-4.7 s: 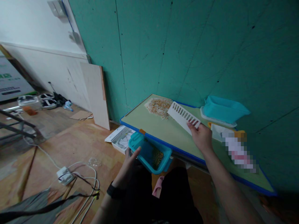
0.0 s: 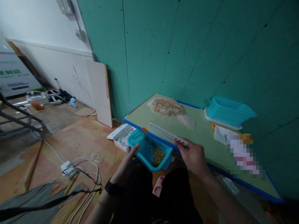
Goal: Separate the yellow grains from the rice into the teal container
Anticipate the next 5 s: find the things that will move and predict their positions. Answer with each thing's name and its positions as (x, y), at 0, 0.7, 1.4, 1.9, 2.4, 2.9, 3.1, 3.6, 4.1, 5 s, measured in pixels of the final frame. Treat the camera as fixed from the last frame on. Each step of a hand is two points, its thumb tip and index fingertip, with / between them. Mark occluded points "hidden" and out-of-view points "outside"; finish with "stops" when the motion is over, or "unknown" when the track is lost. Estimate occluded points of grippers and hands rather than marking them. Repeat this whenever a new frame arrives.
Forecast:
white slotted plastic scraper: (167, 134) (160, 134) (152, 121) (163, 122) (174, 120) (188, 119) (191, 120) (186, 117) (186, 118) (184, 120)
teal container with yellow grains: (150, 151) (143, 146) (145, 149) stops
left hand: (139, 143)/(138, 142) (132, 139)/(132, 140) (138, 143)/(134, 142) (137, 144)/(134, 143) (137, 144)/(133, 142) (138, 144)/(134, 142) stops
right hand: (175, 140)/(171, 138) (168, 138)/(164, 136) (154, 128)/(151, 124) (169, 131)/(165, 127) (182, 130)/(178, 125) (193, 127)/(193, 130) (195, 126)/(195, 130) (189, 120)/(189, 123) (189, 121)/(189, 125) (186, 122)/(187, 125)

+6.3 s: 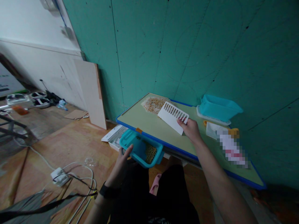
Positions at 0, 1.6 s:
white slotted plastic scraper: (173, 118) (158, 124)
right hand: (174, 119)/(177, 121) (162, 127)/(162, 128)

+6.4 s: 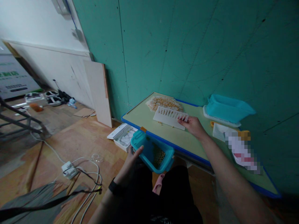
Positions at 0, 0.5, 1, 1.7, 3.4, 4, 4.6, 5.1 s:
white slotted plastic scraper: (171, 118) (170, 120) (183, 128) (170, 126) (168, 114) (167, 120) (167, 135) (145, 122)
right hand: (174, 120)/(175, 121) (175, 123)/(176, 125) (188, 133)/(189, 139) (176, 131)/(176, 136) (172, 117)/(175, 122) (172, 123)/(172, 127) (174, 139)/(171, 139) (155, 131)/(149, 126)

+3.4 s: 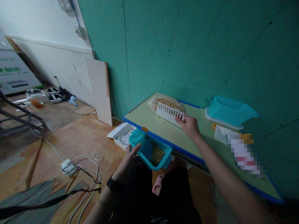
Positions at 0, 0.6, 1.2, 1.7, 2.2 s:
white slotted plastic scraper: (170, 114) (169, 120) (169, 136) (147, 122) (163, 120)
right hand: (174, 118)/(177, 123) (174, 124)/(174, 128) (176, 140)/(173, 140) (156, 131)/(151, 126) (168, 130)/(165, 126)

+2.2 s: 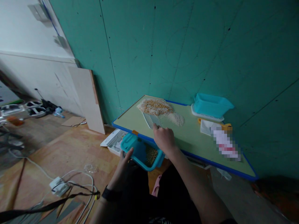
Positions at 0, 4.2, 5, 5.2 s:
white slotted plastic scraper: (152, 121) hidden hidden (151, 111)

